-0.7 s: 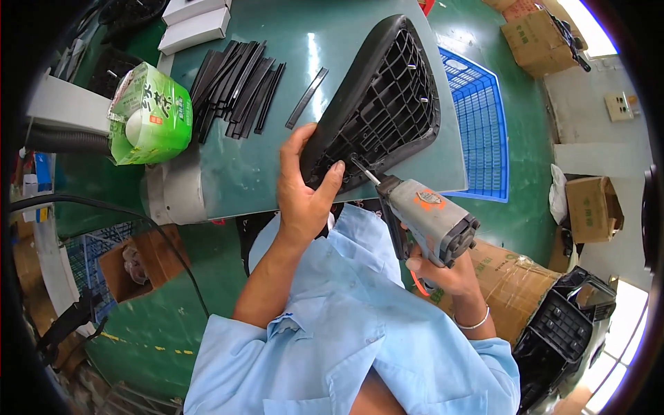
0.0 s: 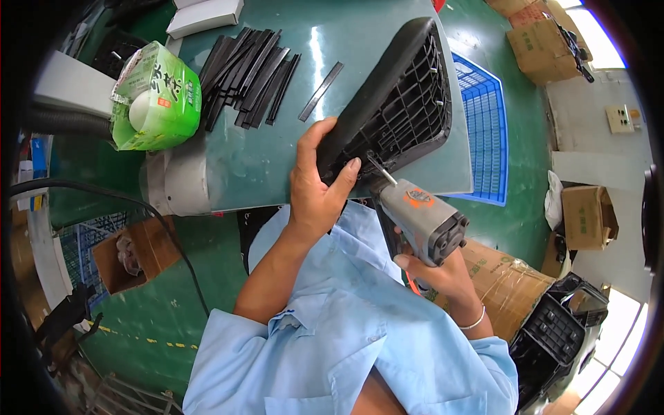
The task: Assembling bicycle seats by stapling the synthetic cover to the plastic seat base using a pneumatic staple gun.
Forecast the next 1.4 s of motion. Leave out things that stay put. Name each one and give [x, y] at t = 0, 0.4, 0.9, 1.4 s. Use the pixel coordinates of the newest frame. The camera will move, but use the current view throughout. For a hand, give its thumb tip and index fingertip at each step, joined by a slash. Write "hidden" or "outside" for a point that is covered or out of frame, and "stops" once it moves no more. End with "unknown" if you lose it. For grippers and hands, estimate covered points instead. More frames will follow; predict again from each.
gray pneumatic staple gun: [417, 218] [405, 224] [400, 230] [435, 214]
left hand: [356, 161]/[330, 119] [361, 163]/[328, 118] [391, 104]/[374, 80] [392, 109]/[375, 76]
right hand: [398, 265]/[403, 236] [384, 270]/[386, 235] [388, 270]/[392, 238] [414, 254]/[421, 227]

